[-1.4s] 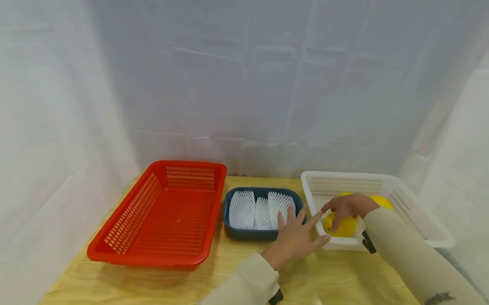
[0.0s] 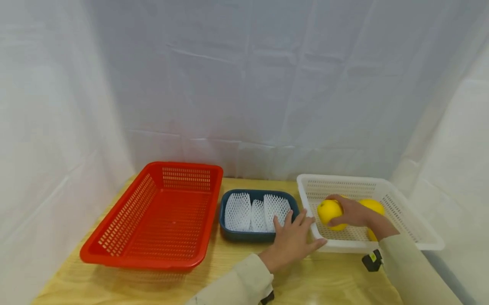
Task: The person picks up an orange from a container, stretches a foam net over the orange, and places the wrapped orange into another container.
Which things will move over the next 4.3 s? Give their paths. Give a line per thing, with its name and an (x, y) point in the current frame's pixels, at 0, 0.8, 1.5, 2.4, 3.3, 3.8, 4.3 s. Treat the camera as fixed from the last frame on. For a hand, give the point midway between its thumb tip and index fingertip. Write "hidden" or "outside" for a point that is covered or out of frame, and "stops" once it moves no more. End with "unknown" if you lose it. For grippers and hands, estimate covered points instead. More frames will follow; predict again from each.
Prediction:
yellow citrus fruit: (332, 214) (310, 213) (275, 234) (265, 262) (263, 265) stops
left hand: (311, 225) (287, 202) (266, 223) (255, 250) (255, 254) (255, 257) (255, 259)
right hand: (317, 210) (300, 207) (267, 228) (260, 252) (263, 245) (262, 223) (264, 211)

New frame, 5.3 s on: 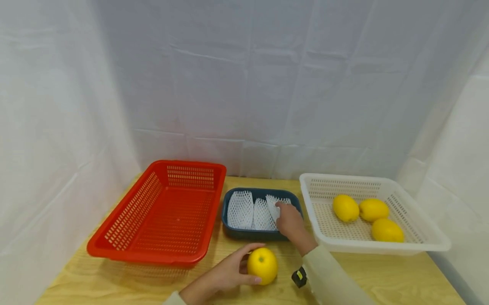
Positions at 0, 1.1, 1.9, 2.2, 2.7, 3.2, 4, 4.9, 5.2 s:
white foam net: (277, 209) (271, 211) (263, 230) (265, 239) (264, 250) (268, 245) (264, 246) (264, 262) (264, 262)
left hand: (256, 257) (255, 253) (242, 206) (244, 212) (247, 216) (246, 218) (245, 242) (240, 263) (240, 263)
right hand: (272, 208) (275, 211) (270, 231) (268, 238) (263, 213) (268, 228) (268, 235) (266, 253) (269, 254)

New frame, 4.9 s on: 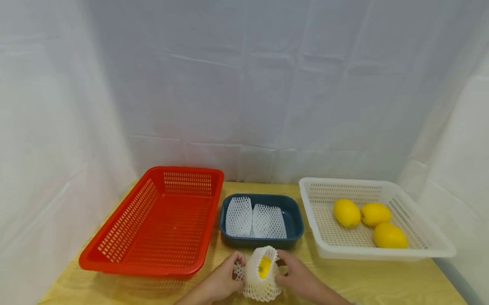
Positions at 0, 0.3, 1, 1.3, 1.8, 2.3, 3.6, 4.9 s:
yellow citrus fruit: (261, 274) (261, 274) (263, 277) (261, 277) (266, 250) (266, 231) stops
white foam net: (261, 274) (261, 275) (263, 277) (261, 277) (266, 250) (266, 230) (267, 235) (267, 236)
left hand: (238, 272) (238, 272) (241, 266) (241, 264) (243, 242) (246, 220) (245, 224) (244, 224)
right hand: (265, 262) (268, 263) (266, 261) (266, 262) (268, 236) (271, 222) (273, 218) (272, 224)

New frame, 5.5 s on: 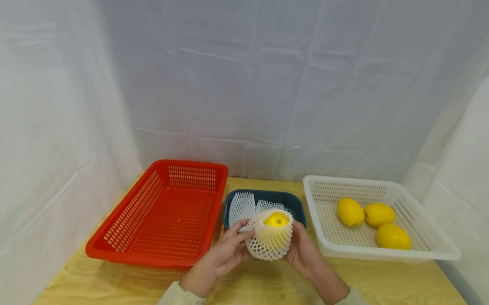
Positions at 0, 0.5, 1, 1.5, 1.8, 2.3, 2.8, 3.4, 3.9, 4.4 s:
yellow citrus fruit: (272, 232) (269, 235) (267, 233) (268, 231) (268, 233) (267, 226) (259, 225) (259, 230) (264, 236) (265, 240)
white foam net: (270, 236) (269, 238) (267, 236) (267, 235) (268, 237) (268, 231) (261, 230) (260, 234) (264, 241) (265, 243)
right hand: (276, 217) (271, 222) (273, 219) (276, 222) (274, 225) (272, 224) (267, 227) (270, 220) (264, 227) (268, 228)

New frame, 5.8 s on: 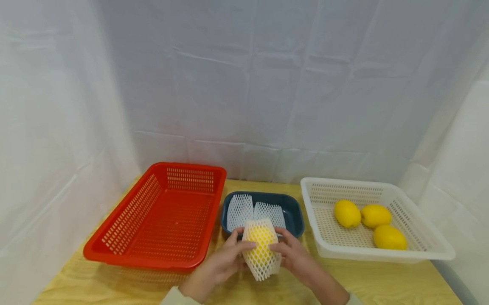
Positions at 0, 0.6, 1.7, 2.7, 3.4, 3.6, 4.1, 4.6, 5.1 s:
yellow citrus fruit: (261, 244) (261, 241) (228, 207) (183, 169) (170, 190) (170, 191) (172, 193) stops
white foam net: (261, 248) (262, 246) (229, 211) (184, 171) (170, 192) (171, 194) (172, 195) stops
left hand: (247, 232) (250, 231) (218, 197) (178, 161) (168, 187) (167, 190) (169, 190) (173, 186) (195, 160)
right hand: (263, 232) (263, 230) (237, 227) (190, 228) (190, 232) (190, 233) (190, 233) (193, 231) (226, 209)

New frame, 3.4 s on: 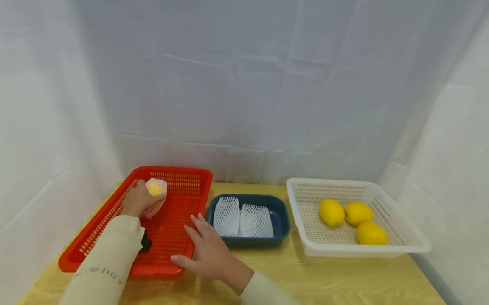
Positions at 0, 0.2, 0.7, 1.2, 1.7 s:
left hand: (152, 192) (152, 194) (154, 194) (157, 190) (180, 163)
right hand: (175, 237) (175, 238) (175, 238) (178, 235) (212, 212)

